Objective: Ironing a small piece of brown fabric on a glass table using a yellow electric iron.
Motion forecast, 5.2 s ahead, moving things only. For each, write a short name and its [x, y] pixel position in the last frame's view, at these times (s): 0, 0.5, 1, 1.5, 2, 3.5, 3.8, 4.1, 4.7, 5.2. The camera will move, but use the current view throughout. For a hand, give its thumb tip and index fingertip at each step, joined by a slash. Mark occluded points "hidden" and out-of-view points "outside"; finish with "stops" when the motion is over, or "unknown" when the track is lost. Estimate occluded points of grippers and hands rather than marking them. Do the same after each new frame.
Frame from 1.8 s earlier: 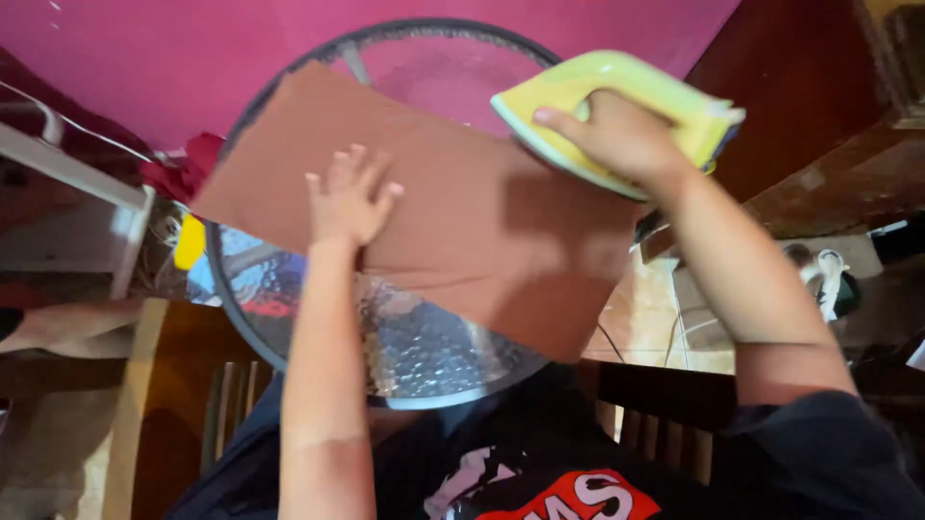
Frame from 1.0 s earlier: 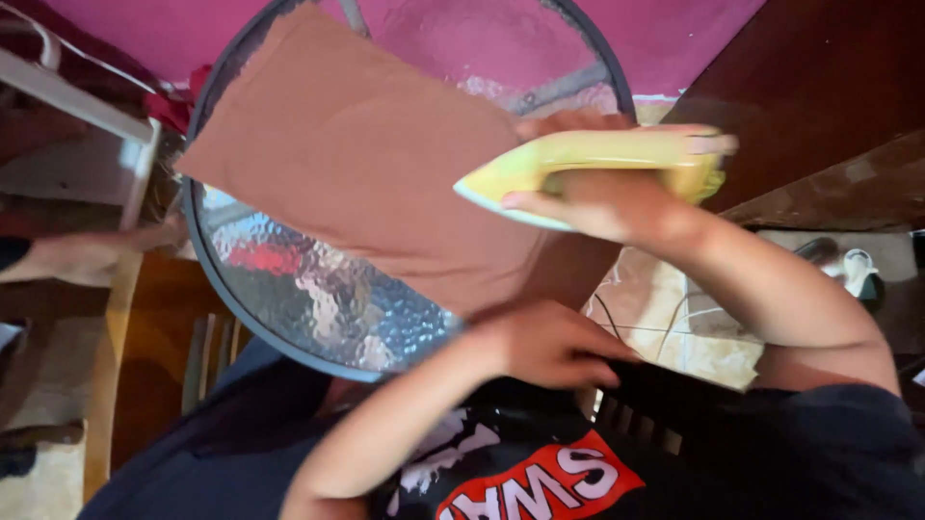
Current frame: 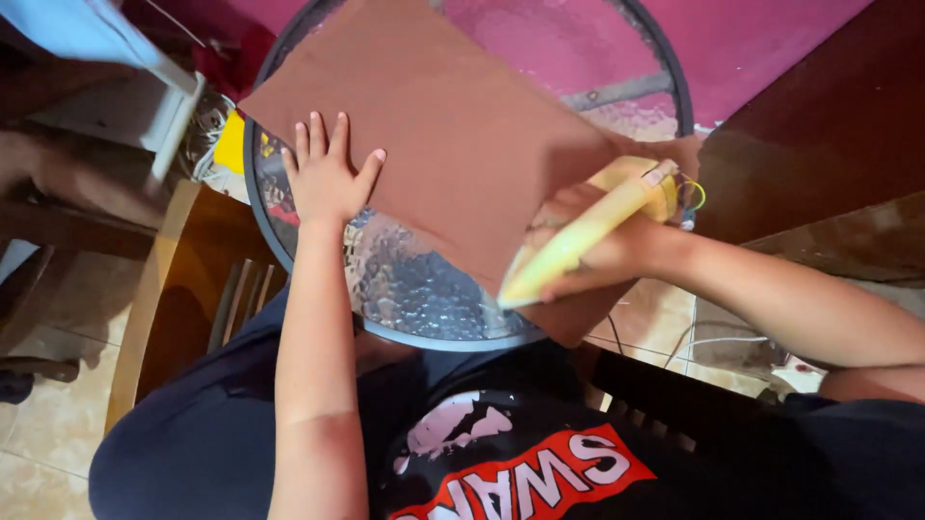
yellow electric iron: [596, 228] [511, 121] [510, 88] [534, 157] [539, 158] [554, 208] [530, 184] [516, 199] [512, 236] [510, 247]
brown fabric piece: [462, 159] [467, 171] [455, 166] [458, 199] [475, 196] [453, 197] [434, 200] [446, 197] [471, 209] [468, 201]
left hand: [383, 153]/[344, 116] [498, 278]/[480, 229] [495, 286]/[478, 268] [407, 202]/[384, 163] [386, 228]/[354, 190] [393, 226]/[369, 198] [397, 229]/[372, 204] [391, 235]/[366, 208] [384, 238]/[359, 210] [378, 236]/[356, 212]
right hand: [544, 308]/[522, 248] [445, 134]/[473, 109] [440, 76]/[480, 63] [483, 197]/[499, 158] [472, 196]/[494, 160] [510, 193]/[541, 155] [486, 140]/[540, 134] [466, 178]/[510, 148] [464, 228]/[501, 197] [457, 240]/[496, 203]

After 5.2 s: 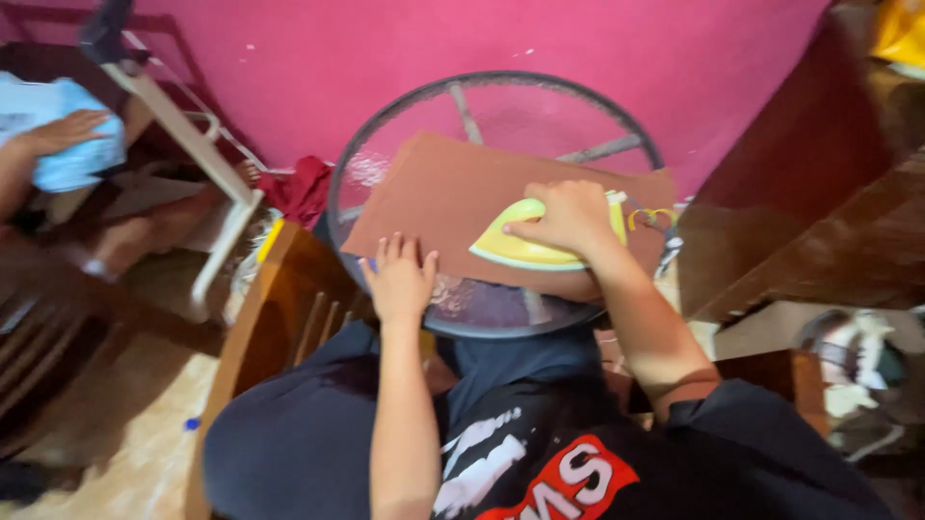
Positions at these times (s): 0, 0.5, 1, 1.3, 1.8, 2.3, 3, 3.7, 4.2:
yellow electric iron: [546, 235] [544, 241] [521, 243] [506, 233] [454, 229] [458, 238] [579, 228] [482, 231] [422, 218]
brown fabric piece: [506, 217] [509, 213] [514, 214] [512, 211] [520, 221] [525, 233] [513, 234] [515, 222] [516, 224]
left hand: [434, 253]/[414, 238] [436, 248]/[423, 227] [406, 234]/[391, 231] [371, 234]/[338, 230] [348, 241]/[344, 243] [344, 242]/[340, 247] [332, 252]/[328, 248] [348, 241]/[332, 239] [344, 244]/[330, 242]
right hand: [506, 230]/[531, 207] [504, 227]/[525, 216] [484, 222]/[504, 202] [463, 212]/[490, 200] [417, 224]/[434, 203] [417, 248]/[426, 213] [570, 265]/[556, 234] [448, 231]/[453, 210] [381, 216]/[393, 194]

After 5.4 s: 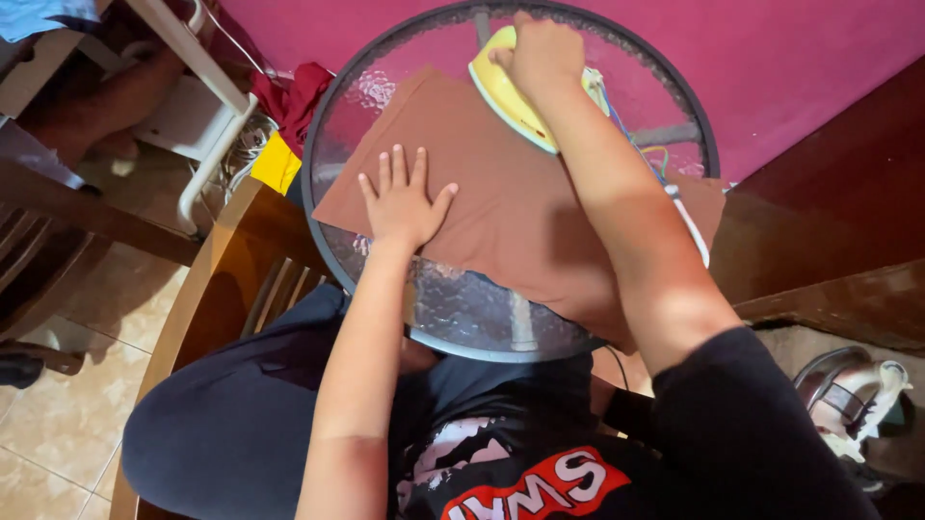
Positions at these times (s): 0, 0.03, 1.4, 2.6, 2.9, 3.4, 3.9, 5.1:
yellow electric iron: [532, 90] [533, 85] [498, 156] [447, 198] [473, 110] [425, 214] [406, 230] [409, 270]
brown fabric piece: [513, 205] [514, 204] [503, 209] [501, 219] [495, 221] [504, 204] [504, 208] [531, 211]
left hand: [454, 184]/[421, 148] [447, 183]/[412, 148] [420, 253]/[381, 212] [424, 283]/[373, 246] [431, 284]/[370, 240] [347, 253]/[330, 254] [347, 257]/[331, 246] [357, 245]/[328, 244]
right hand: [491, 53]/[523, 37] [491, 51]/[522, 34] [454, 138]/[479, 115] [404, 190]/[440, 157] [426, 84]/[461, 57] [385, 218]/[421, 181] [356, 229]/[386, 192] [341, 259]/[323, 193]

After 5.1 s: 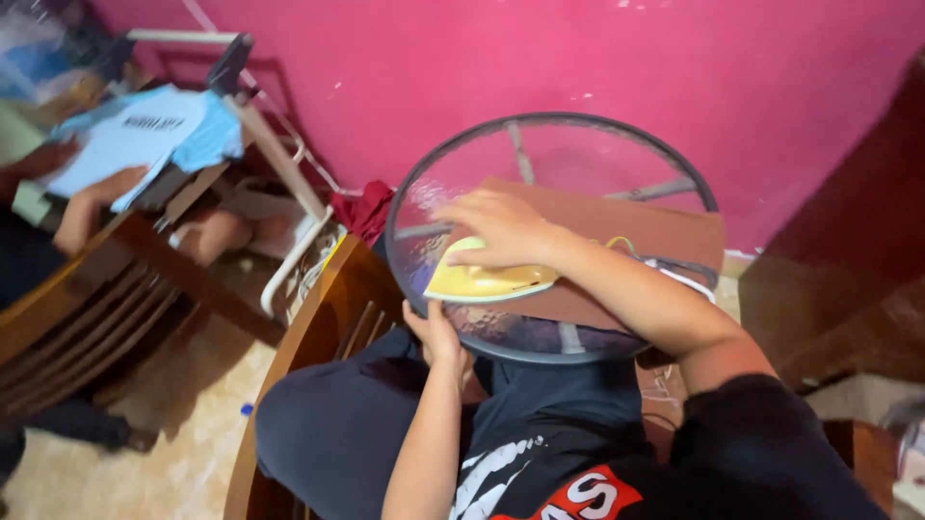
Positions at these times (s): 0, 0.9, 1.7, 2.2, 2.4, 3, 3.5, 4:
yellow electric iron: [494, 269] [501, 256] [516, 254] [522, 232] [521, 202] [535, 254] [512, 193] [579, 177]
brown fabric piece: [578, 254] [555, 254] [560, 250] [560, 255] [559, 246] [557, 261] [550, 251] [545, 249]
right hand: [446, 259]/[433, 215] [484, 248]/[489, 224] [492, 244]/[510, 225] [503, 230]/[518, 207] [495, 187]/[514, 172] [513, 251]/[520, 224] [486, 177]/[506, 159] [543, 165]/[572, 149]

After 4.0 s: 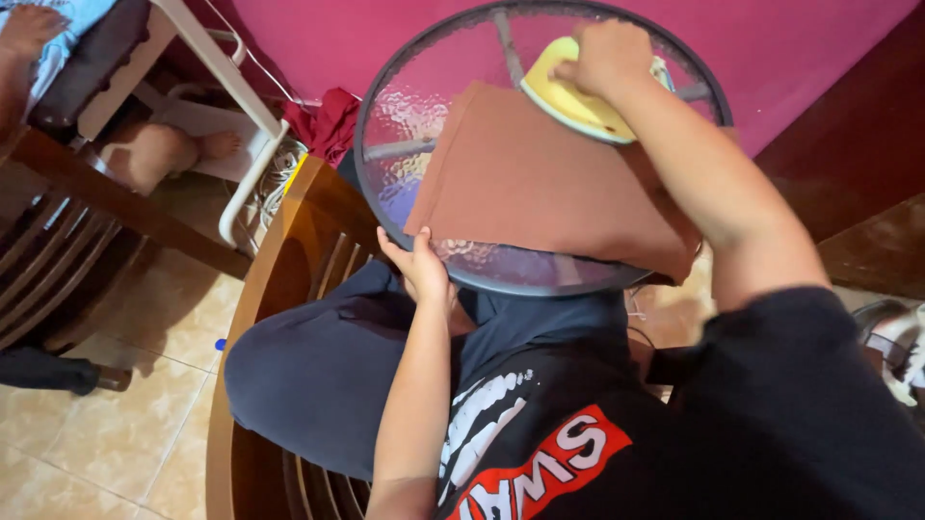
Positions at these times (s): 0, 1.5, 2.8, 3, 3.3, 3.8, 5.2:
yellow electric iron: [590, 91] [518, 194] [514, 191] [504, 198] [498, 197] [475, 203] [528, 84]
brown fabric piece: [552, 181] [565, 190] [587, 191] [584, 194] [584, 189] [578, 189] [557, 183]
right hand: [550, 75]/[583, 53] [488, 202]/[493, 158] [479, 210]/[472, 167] [471, 220]/[467, 176] [464, 211]/[459, 171] [447, 219]/[426, 176] [488, 78]/[503, 37]

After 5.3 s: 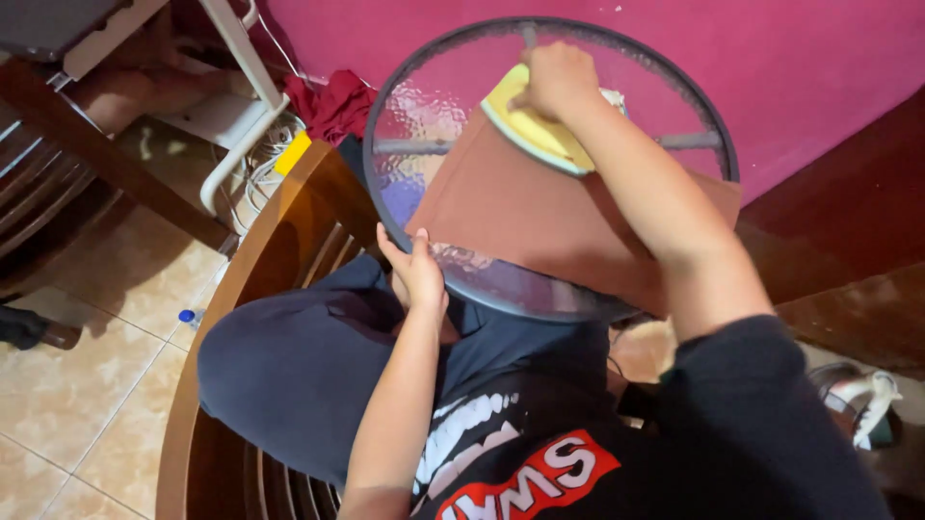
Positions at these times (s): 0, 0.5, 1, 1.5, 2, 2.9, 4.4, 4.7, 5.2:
yellow electric iron: [546, 120] [510, 193] [493, 217] [558, 246] [585, 228] [525, 223] [541, 247] [540, 256] [587, 250]
brown fabric piece: [571, 208] [583, 205] [563, 206] [570, 214] [578, 210] [575, 196] [598, 212] [596, 222] [589, 214]
left hand: [418, 233]/[378, 227] [416, 235]/[385, 229] [422, 238]/[386, 227] [405, 236]/[373, 226] [411, 236]/[379, 228] [368, 337]/[357, 311] [462, 212]/[452, 200] [458, 211]/[441, 174] [429, 184]/[436, 182]
right hand: [506, 108]/[528, 72] [473, 190]/[494, 162] [467, 226]/[461, 186] [522, 257]/[518, 218] [547, 203]/[568, 177] [493, 222]/[504, 192] [494, 232]/[534, 208] [491, 231]/[537, 205] [544, 251]/[577, 220]

